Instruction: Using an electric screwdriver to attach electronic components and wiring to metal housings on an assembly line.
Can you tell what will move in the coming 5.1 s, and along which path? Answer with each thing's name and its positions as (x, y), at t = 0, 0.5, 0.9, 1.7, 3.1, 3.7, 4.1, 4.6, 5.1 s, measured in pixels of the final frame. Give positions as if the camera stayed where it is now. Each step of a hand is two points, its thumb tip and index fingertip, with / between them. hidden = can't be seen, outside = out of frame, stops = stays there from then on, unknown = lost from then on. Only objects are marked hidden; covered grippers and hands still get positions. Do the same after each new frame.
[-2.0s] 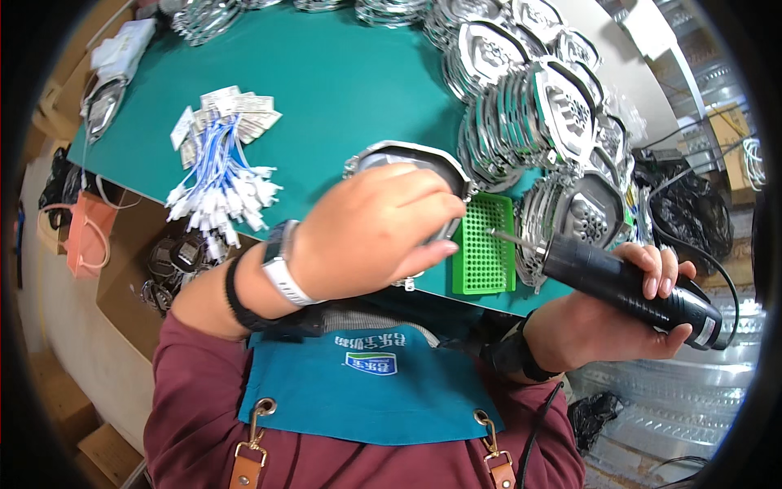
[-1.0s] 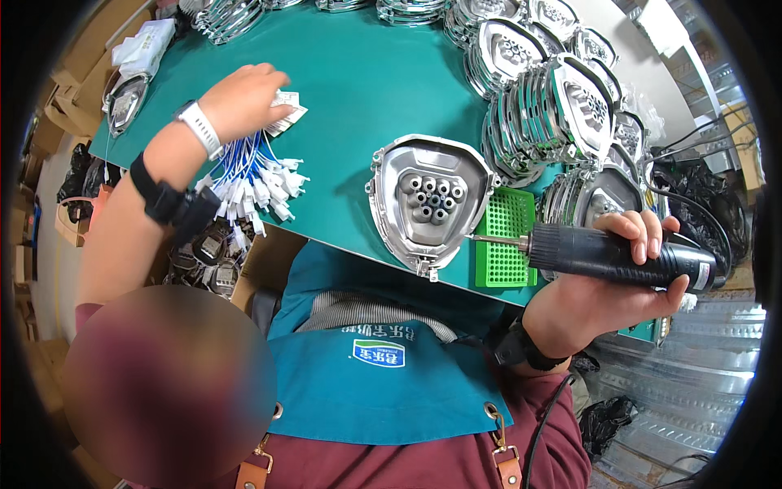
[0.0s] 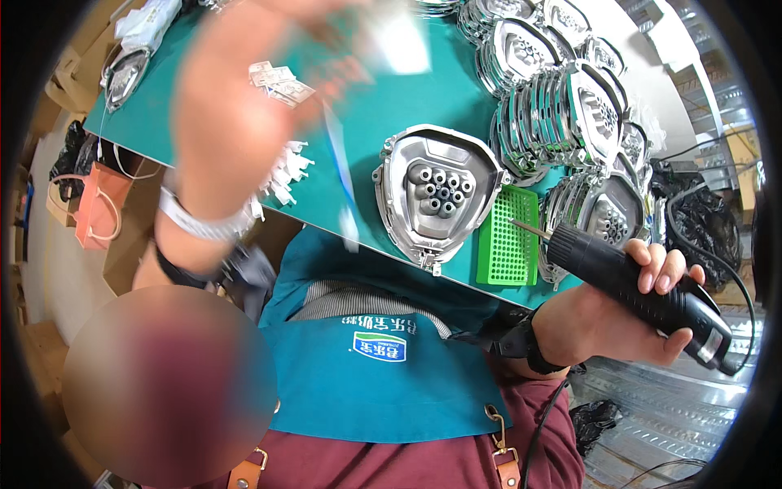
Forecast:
black electric screwdriver: (638, 291) (587, 235) (573, 217) (552, 188) (649, 279) (558, 240) (565, 237) (532, 195) (671, 332)
white circuit board with blue and white wire: (393, 39) (440, 193) (441, 191) (439, 193) (443, 196) (442, 201) (441, 198) (437, 197) (446, 197)
left hand: (340, 65)/(343, 5) (431, 210)/(441, 175) (428, 209)/(441, 175) (429, 214)/(437, 182) (430, 221)/(441, 179) (427, 220)/(437, 180) (427, 216)/(437, 179) (425, 217)/(436, 177) (438, 212)/(442, 176)
right hand: (682, 351)/(699, 273) (640, 303)/(645, 160) (635, 296)/(629, 140) (611, 264)/(589, 103) (694, 342)/(709, 263) (615, 331)/(632, 182) (629, 344)/(645, 174) (568, 286)/(563, 120) (707, 386)/(724, 305)

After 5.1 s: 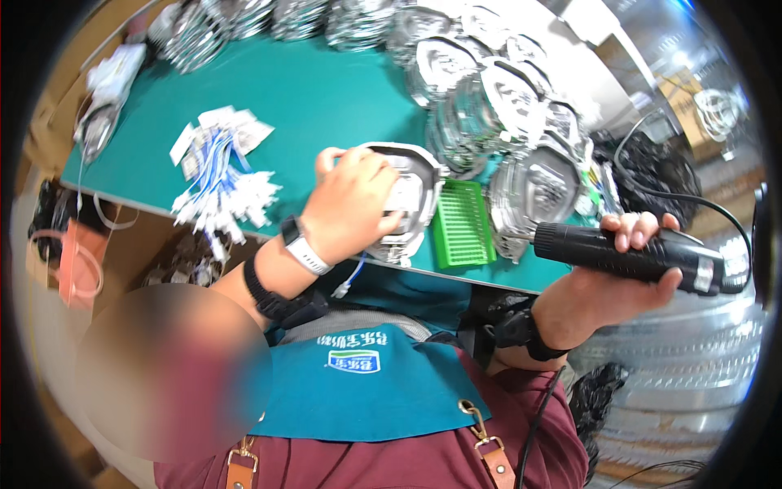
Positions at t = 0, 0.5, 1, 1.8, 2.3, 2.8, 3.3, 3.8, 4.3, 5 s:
black electric screwdriver: (626, 254) (616, 288) (607, 294) (598, 290) (590, 296) (420, 167) (403, 115) (397, 105) (387, 97) (387, 96)
triangular metal housing: (397, 198) (397, 198) (378, 201) (118, 307) hidden hidden hidden hidden hidden hidden
white circuit board with blue and white wire: (401, 196) (401, 196) (384, 196) (118, 310) hidden hidden hidden hidden hidden hidden
left hand: (397, 211)/(395, 180) (391, 213)/(393, 182) (377, 154)/(370, 145) (97, 288)/(104, 278) (161, 236)/(161, 208) (412, 296)/(426, 256) (412, 211)/(409, 200) (414, 206)/(407, 196) (397, 183)/(388, 175) (395, 176)/(387, 172)
right hand: (682, 285)/(671, 215) (645, 291)/(637, 262) (631, 296)/(625, 264) (623, 299)/(618, 259) (620, 318)/(614, 257) (625, 189)/(624, 181) (578, 202)/(580, 199) (588, 204)/(588, 204) (580, 200)/(583, 200) (584, 192)/(582, 196)

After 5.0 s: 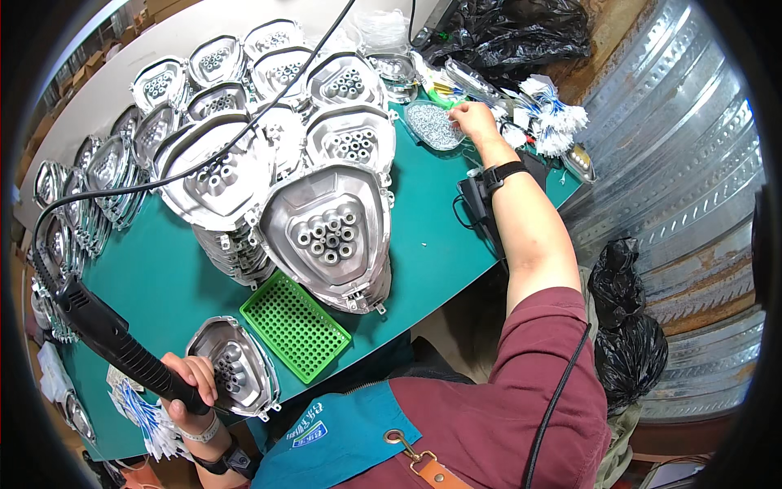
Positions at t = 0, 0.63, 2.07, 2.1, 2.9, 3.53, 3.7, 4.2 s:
black electric screwdriver: (126, 346) (127, 343) (156, 359) (155, 360) (151, 359) (149, 361) (149, 357) (150, 349)
clear plastic dish of screws: hidden hidden hidden hidden hidden hidden (401, 57) (409, 44)
shallow dish heaped with screws: (434, 126) (458, 132) stops
left hand: (179, 403)/(186, 379) (180, 400)/(187, 376) (211, 412)/(216, 385) (211, 411)/(215, 384) (211, 411)/(210, 382) (213, 412)/(213, 385) (211, 408)/(211, 380) (210, 405)/(212, 379)
right hand: (446, 113)/(449, 117) (487, 127)/(487, 127) (373, 84)/(363, 98) (374, 84)/(363, 98) (363, 72)/(356, 79) (378, 85)/(371, 94) (379, 71)/(371, 79) (427, 51)/(422, 57)

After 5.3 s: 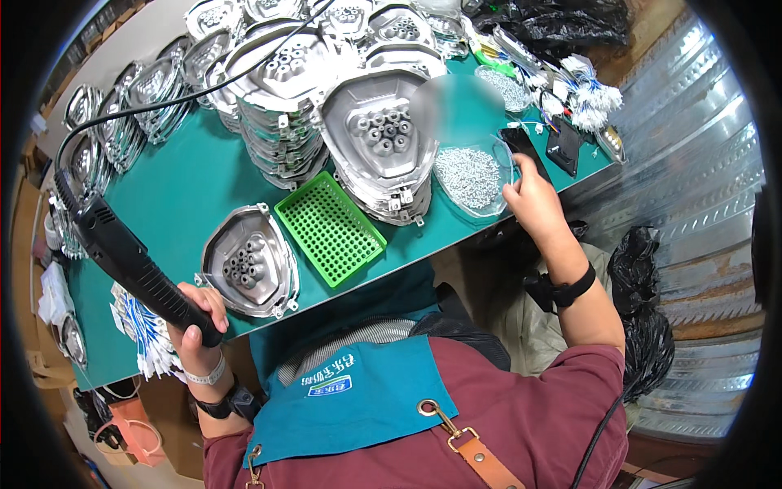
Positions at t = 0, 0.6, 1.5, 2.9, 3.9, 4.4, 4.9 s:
black electric screwdriver: (141, 269) (153, 283) (151, 285) (149, 287) (165, 272) (160, 272) (182, 256)
clear plastic dish of screws: (472, 177) (463, 183) (489, 150) (465, 172) stops
left hand: (196, 330)/(203, 302) (211, 340)/(217, 314) (203, 339)/(210, 315) (208, 343)/(214, 318) (231, 356)/(232, 326) (223, 348)/(228, 320) (227, 345)/(233, 324)
right hand: (506, 185)/(512, 166) (476, 173)/(471, 154) (518, 143)/(511, 130) (480, 156)/(481, 149) (495, 120)/(499, 119) (500, 146)/(507, 146) (338, 183)/(328, 164)

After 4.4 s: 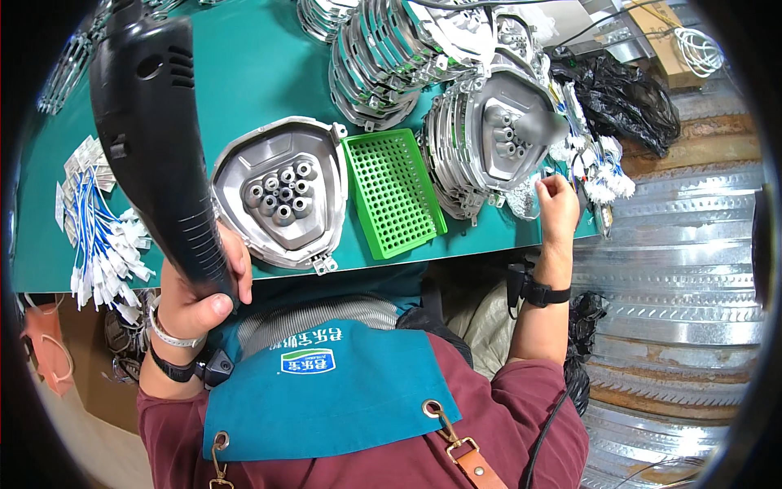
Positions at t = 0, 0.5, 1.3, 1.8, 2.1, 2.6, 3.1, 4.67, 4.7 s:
black electric screwdriver: (159, 159) (205, 148) (273, 146) (265, 150) (273, 149) (317, 165) (587, 279) (549, 214) (549, 210)
triangular metal housing: (281, 193) (281, 193) (281, 193) (281, 193) (281, 193) (281, 193) (281, 193) (277, 210) (277, 209)
left hand: (231, 304)/(234, 261) (236, 300)/(244, 268) (250, 303)/(249, 279) (245, 298)/(247, 272) (247, 302)/(248, 276) (259, 329)/(254, 293) (312, 283)/(320, 209) (313, 281)/(317, 225) (313, 279)/(317, 224)
right hand: (538, 183)/(542, 185) (440, 153)/(443, 130) (419, 141)/(418, 138) (418, 142)/(421, 142) (421, 142)/(423, 141) (349, 324)/(388, 117) (644, 338)/(677, 248) (602, 233)/(579, 148) (601, 220)/(576, 142)

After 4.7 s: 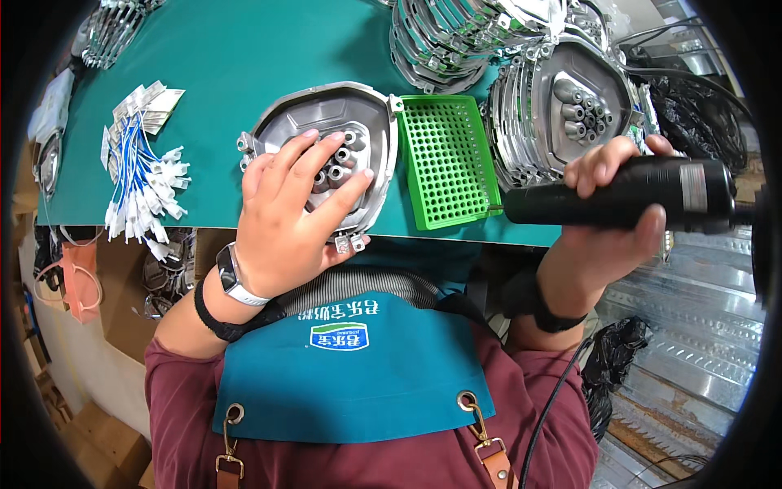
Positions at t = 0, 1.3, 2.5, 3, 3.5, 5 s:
black electric screwdriver: (617, 199) (617, 233) (594, 207) (563, 194) (632, 224) (436, 210)
triangular metal housing: (325, 159) (338, 161) (322, 181) stops
white circuit board with blue and white wire: hidden hidden hidden (158, 46) (201, 167) (344, 177)
left hand: (351, 235)/(362, 177) (349, 258)/(359, 191) (171, 94)/(166, 90) (161, 70)/(146, 56) (221, 198)/(177, 129) (349, 202)/(341, 158)
right hand: (672, 221)/(651, 128) (652, 277)/(653, 173) (649, 237)/(603, 190) (612, 166)/(581, 114) (673, 263)/(671, 167) (541, 475)/outside

